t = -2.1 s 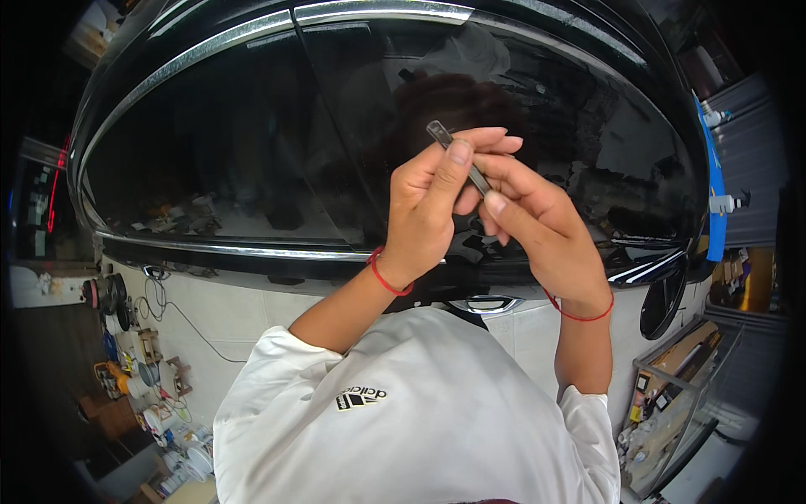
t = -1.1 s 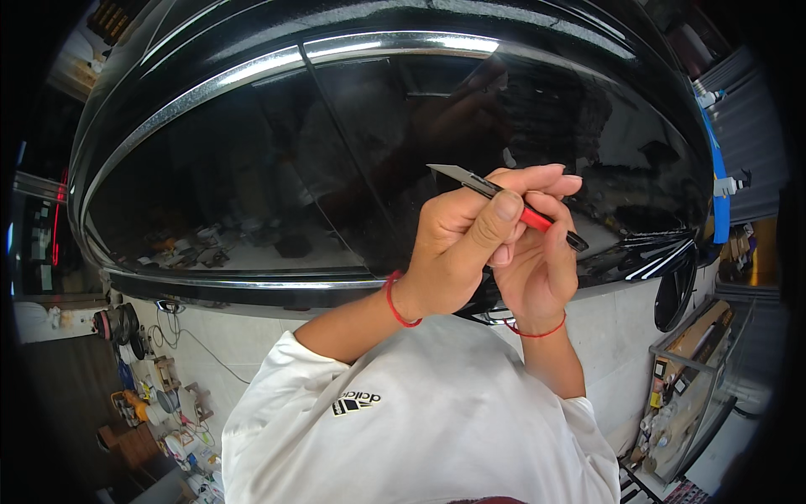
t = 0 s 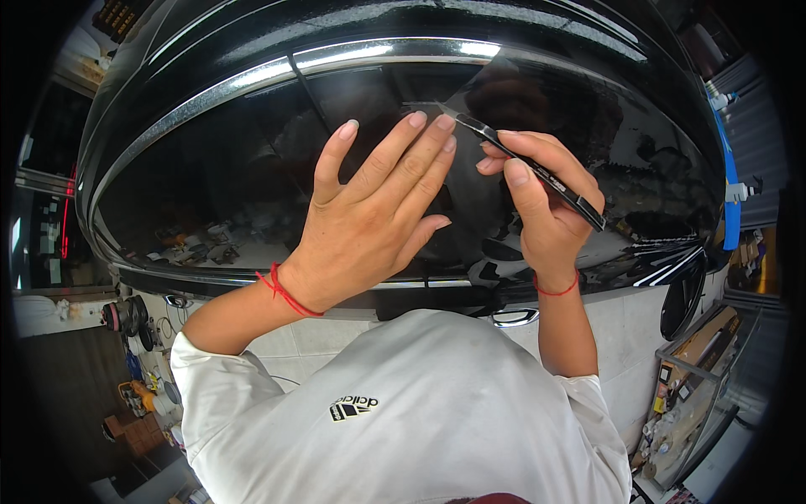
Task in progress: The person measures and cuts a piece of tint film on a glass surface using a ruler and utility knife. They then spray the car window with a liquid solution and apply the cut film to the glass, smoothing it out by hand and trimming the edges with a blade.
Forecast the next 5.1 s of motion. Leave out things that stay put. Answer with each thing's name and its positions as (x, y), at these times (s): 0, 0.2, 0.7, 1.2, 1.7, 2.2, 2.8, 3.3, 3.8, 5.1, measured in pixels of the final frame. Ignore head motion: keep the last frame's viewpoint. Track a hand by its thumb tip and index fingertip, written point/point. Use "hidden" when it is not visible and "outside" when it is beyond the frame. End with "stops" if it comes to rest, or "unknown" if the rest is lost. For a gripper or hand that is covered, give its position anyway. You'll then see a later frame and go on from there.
black and red utility knife: (526, 165) (522, 160) (515, 161) (515, 160) (516, 161) (521, 159) (528, 161) (545, 162) (545, 163) (566, 163)
left hand: (436, 219)/(443, 147) (436, 218)/(443, 146) (443, 226)/(458, 154) (441, 222)/(453, 154) (440, 222)/(450, 154) (455, 232)/(474, 168) (453, 227)/(473, 161) (454, 232)/(477, 162) (481, 233)/(502, 176) (508, 239)/(531, 192)
right hand: (507, 163)/(503, 132) (495, 160)/(496, 131) (491, 158)/(490, 135) (489, 157)/(488, 133) (491, 157)/(491, 136) (498, 154)/(497, 135) (503, 151)/(502, 133) (520, 150)/(520, 132) (522, 147)/(520, 134) (542, 147)/(541, 135)

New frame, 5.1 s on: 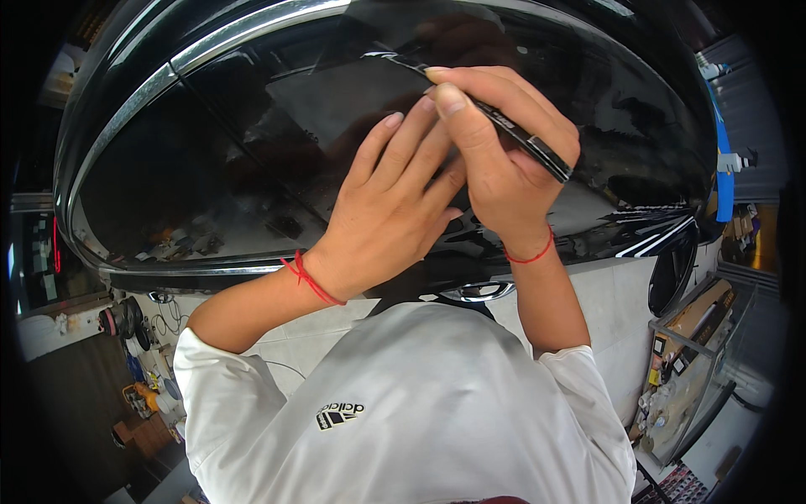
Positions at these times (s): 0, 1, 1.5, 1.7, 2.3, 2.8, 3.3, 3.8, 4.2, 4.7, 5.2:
black and red utility knife: (482, 111) (559, 121) (530, 129) (537, 124) (552, 126) (601, 136) (642, 152) (648, 162) (629, 148) (645, 163) (663, 169)
left hand: (445, 209)/(464, 152) (434, 200)/(468, 143) (507, 163)/(465, 92) (519, 193)/(475, 134) (518, 195)/(477, 129) (519, 183)/(513, 117) (516, 188)/(513, 113) (541, 206)/(554, 153) (596, 213)/(623, 172) (592, 218)/(609, 174) (577, 221)/(575, 179)
right hand: (448, 95)/(442, 81) (525, 99)/(518, 83) (514, 111)/(518, 96) (513, 106)/(515, 93) (526, 108)/(533, 94) (581, 115)/(584, 101) (625, 132)/(628, 124) (642, 145)/(647, 139) (629, 136)/(631, 146) (641, 147)/(648, 142) (658, 155)/(663, 146)

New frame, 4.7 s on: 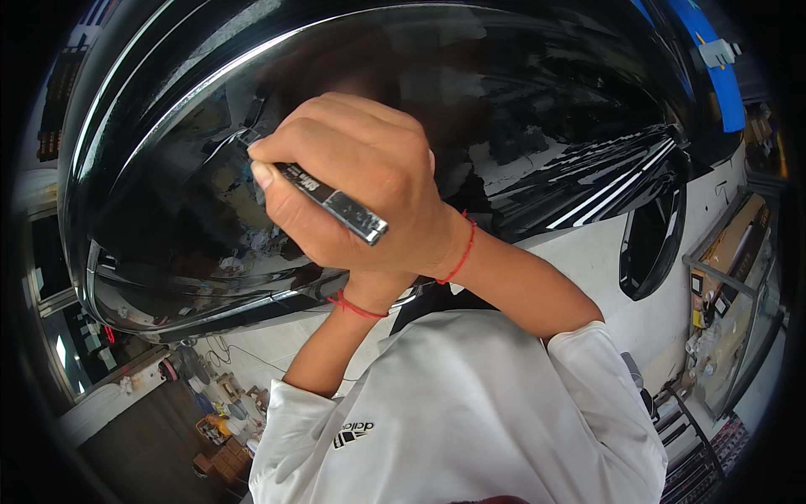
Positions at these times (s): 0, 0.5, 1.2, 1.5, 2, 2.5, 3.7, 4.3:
black and red utility knife: (306, 185) (368, 161) (482, 137) (534, 133) (585, 130) (588, 132) (637, 144) (642, 144)
left hand: (439, 214)/(421, 156) (431, 218)/(400, 173) (424, 207)/(411, 169) (425, 208)/(403, 157) (426, 208)/(399, 154) (526, 199)/(539, 171) (511, 193)/(538, 153) (607, 90)/(607, 121)
right hand: (282, 173)/(280, 161) (329, 153)/(325, 133) (447, 119)/(444, 104) (497, 115)/(500, 104) (553, 106)/(554, 102) (556, 109)/(557, 98) (621, 128)/(618, 116) (627, 129)/(625, 114)

